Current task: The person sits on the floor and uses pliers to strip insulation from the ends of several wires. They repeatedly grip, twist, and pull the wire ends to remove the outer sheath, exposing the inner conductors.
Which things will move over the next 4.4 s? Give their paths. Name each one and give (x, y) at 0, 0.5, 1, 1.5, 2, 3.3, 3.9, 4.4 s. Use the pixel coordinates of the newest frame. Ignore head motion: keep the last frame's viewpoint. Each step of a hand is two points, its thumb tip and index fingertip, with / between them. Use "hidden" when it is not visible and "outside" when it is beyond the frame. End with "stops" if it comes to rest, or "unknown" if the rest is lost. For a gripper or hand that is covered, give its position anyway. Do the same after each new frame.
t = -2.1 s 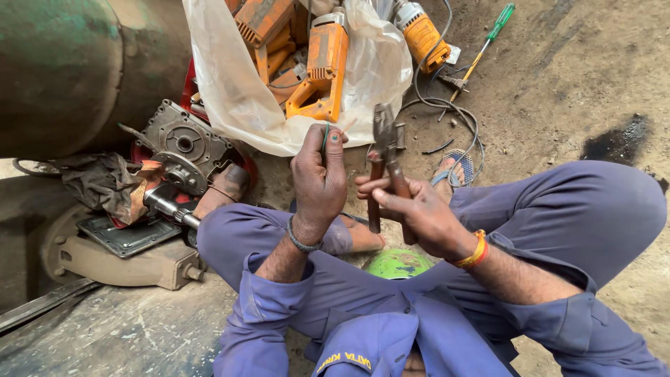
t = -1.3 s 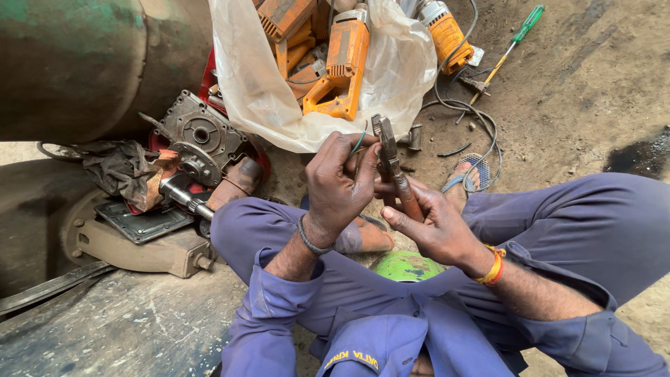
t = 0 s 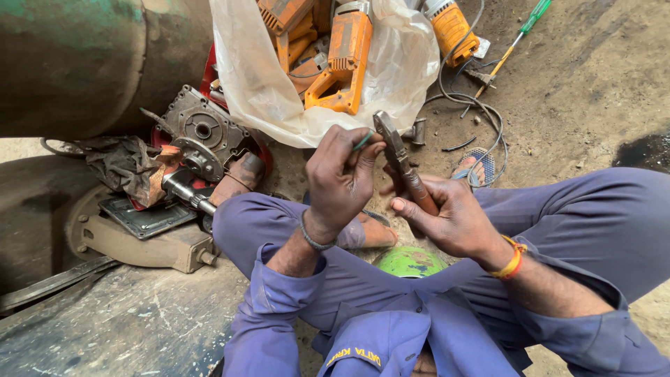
pliers with red-brown handles: (402, 163) (398, 166) (395, 161) (430, 203) (440, 215) (456, 152) (482, 128) (542, 81)
long dark cable with exposed green and brown wires: (359, 147) (347, 153) (363, 160) (402, 176) (407, 183) (397, 144) (397, 152) (404, 180)
left hand: (378, 143)/(371, 134) (375, 153)/(375, 148) (364, 155)/(368, 142) (407, 179)/(403, 165) (430, 205)/(425, 180) (386, 146)/(401, 161) (403, 156)/(409, 145) (398, 160)/(402, 152)
right hand: (395, 207)/(389, 199) (385, 190)/(395, 178) (395, 201)/(383, 192) (429, 159)/(405, 167) (431, 171)/(418, 189) (435, 160)/(423, 140) (470, 136)/(458, 122) (519, 113)/(517, 77)

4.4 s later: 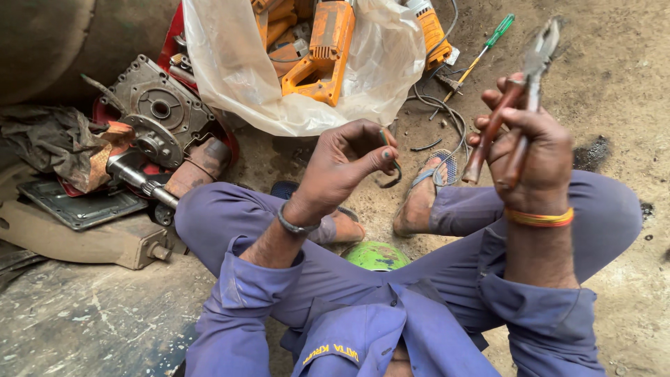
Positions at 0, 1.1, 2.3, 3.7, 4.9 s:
pliers with red-brown handles: (526, 86) outside (598, 104) (554, 102) (543, 150)
long dark cable with exposed green and brown wires: (396, 173) (527, 130) (475, 161) (450, 140) (447, 166)
short black cable: (447, 108) (447, 108) hidden (259, 100) (348, 109)
left hand: (392, 153)/(394, 145) (432, 115)/(436, 108) (497, 177)/(490, 177) (245, 83)/(244, 41) (367, 96)/(382, 106)
right hand: (504, 114)/(502, 80) (658, 121)/(666, 90) (599, 89)/(576, 93) (514, 106)/(527, 95) (516, 199)/(508, 164)

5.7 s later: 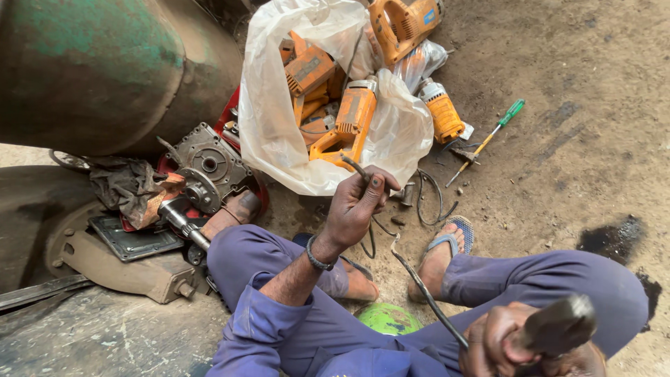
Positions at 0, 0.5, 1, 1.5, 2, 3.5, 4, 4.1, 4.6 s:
pliers with red-brown handles: (544, 333) (467, 209) (418, 225) (404, 226) (406, 219) (388, 232) (394, 247) stops
long dark cable with exposed green and brown wires: (429, 297) (410, 345) stops
short black cable: (366, 180) (404, 205) (387, 222) (383, 219) (366, 241) (347, 258) hidden hidden hidden
left hand: (380, 179)/(396, 190) (405, 214)/(419, 187) (385, 219)/(395, 200) (379, 218)/(381, 203) (375, 227)/(379, 214) (355, 239)/(356, 224) (370, 264)/(363, 233) (371, 260)/(364, 233) (366, 254)/(364, 232)
right hand: (525, 364)/(508, 364) (447, 237)/(448, 202) (411, 247)/(403, 235) (408, 264)/(394, 235) (407, 243)/(403, 231) (386, 240)/(389, 229) (396, 243)/(405, 235) (398, 246)/(405, 232) (389, 252)/(403, 235)

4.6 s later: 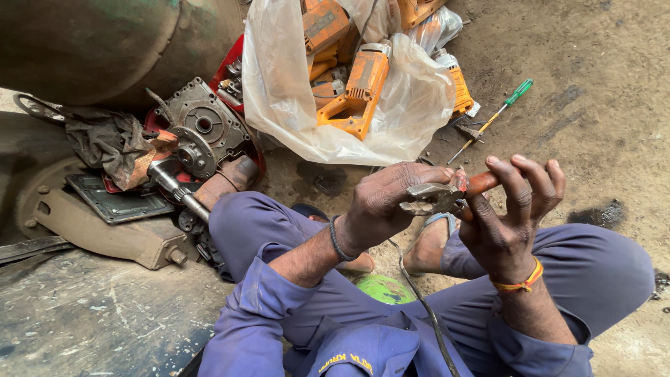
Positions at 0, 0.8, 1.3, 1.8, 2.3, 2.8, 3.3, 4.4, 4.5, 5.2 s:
short black cable: hidden (417, 212) (434, 208) (437, 207) (439, 206) (446, 205) (444, 210) stops
left hand: (437, 202)/(445, 175) (431, 201)/(448, 177) (435, 196)/(456, 177) (425, 184)/(452, 174) (428, 181)/(449, 168) (437, 181)/(456, 172) (436, 176)/(452, 163) (415, 185)/(449, 166) (415, 183)/(447, 165) (426, 185)/(449, 169)
right hand: (455, 202)/(468, 186) (460, 193)/(466, 165) (460, 189)/(467, 165) (460, 188)/(466, 164) (462, 186)/(467, 160) (467, 194)/(483, 183) (460, 199)/(460, 195) (462, 190)/(472, 160) (459, 188)/(470, 160) (465, 197)/(473, 181)

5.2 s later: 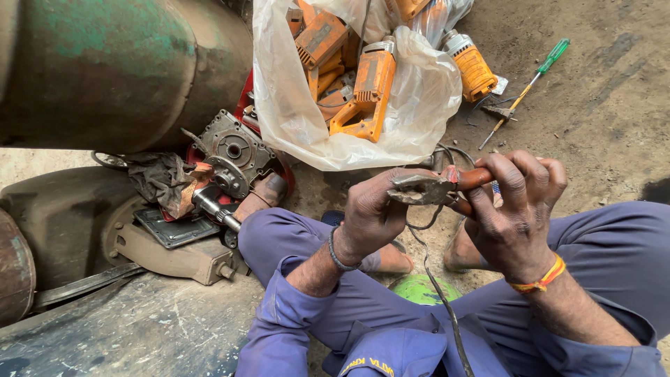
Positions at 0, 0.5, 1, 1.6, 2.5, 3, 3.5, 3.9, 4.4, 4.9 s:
pliers with red-brown handles: (448, 187) (450, 200) (442, 187) (437, 183) (441, 177) (425, 198) (431, 200) (429, 189) (400, 209) (394, 256)
short black cable: (434, 218) (438, 230) (420, 212) (400, 212) (382, 149) (384, 155) (381, 155) (373, 144) (312, 135) (247, 141)
left hand: (414, 192)/(430, 174) (413, 204)/(432, 190) (416, 185)/(423, 173) (402, 181)/(410, 182) (382, 146)/(387, 168) (382, 157)/(384, 160) (379, 156)/(376, 153) (373, 148)/(369, 141) (315, 116)/(329, 126) (205, 123)/(234, 137)
right hand: (465, 198)/(468, 181) (459, 213)/(478, 210) (441, 216)/(436, 203) (446, 229)/(432, 208) (464, 231)/(434, 192) (470, 274)/(429, 250) (467, 266)/(451, 262) (455, 257)/(454, 238) (422, 269)/(419, 254) (414, 308)/(397, 286)

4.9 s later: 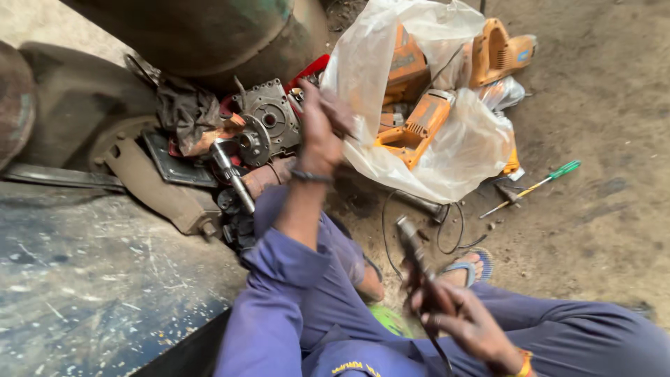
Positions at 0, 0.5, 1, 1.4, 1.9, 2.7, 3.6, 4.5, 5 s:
pliers with red-brown handles: (419, 268) (463, 231) (462, 226) (461, 230) (486, 226) (619, 235) (514, 235) (497, 243) (495, 237)
short black cable: (330, 110) (400, 130) (400, 135) (408, 140) (428, 152) (509, 247) (471, 242) (469, 255) (462, 249)
left hand: (301, 75)/(323, 100) (405, 118)/(424, 140) (410, 128)/(431, 149) (418, 133)/(442, 147) (437, 147)/(458, 162) (493, 260)/(487, 285) (490, 228)/(506, 227) (482, 247)/(508, 233) (474, 232)/(504, 230)
right hand: (424, 322)/(411, 297) (449, 271)/(448, 233) (450, 275)/(446, 240) (451, 283)/(443, 240) (466, 281)/(462, 243) (557, 255)/(558, 247) (502, 257)/(515, 238) (496, 260)/(513, 239) (500, 252)/(518, 228)

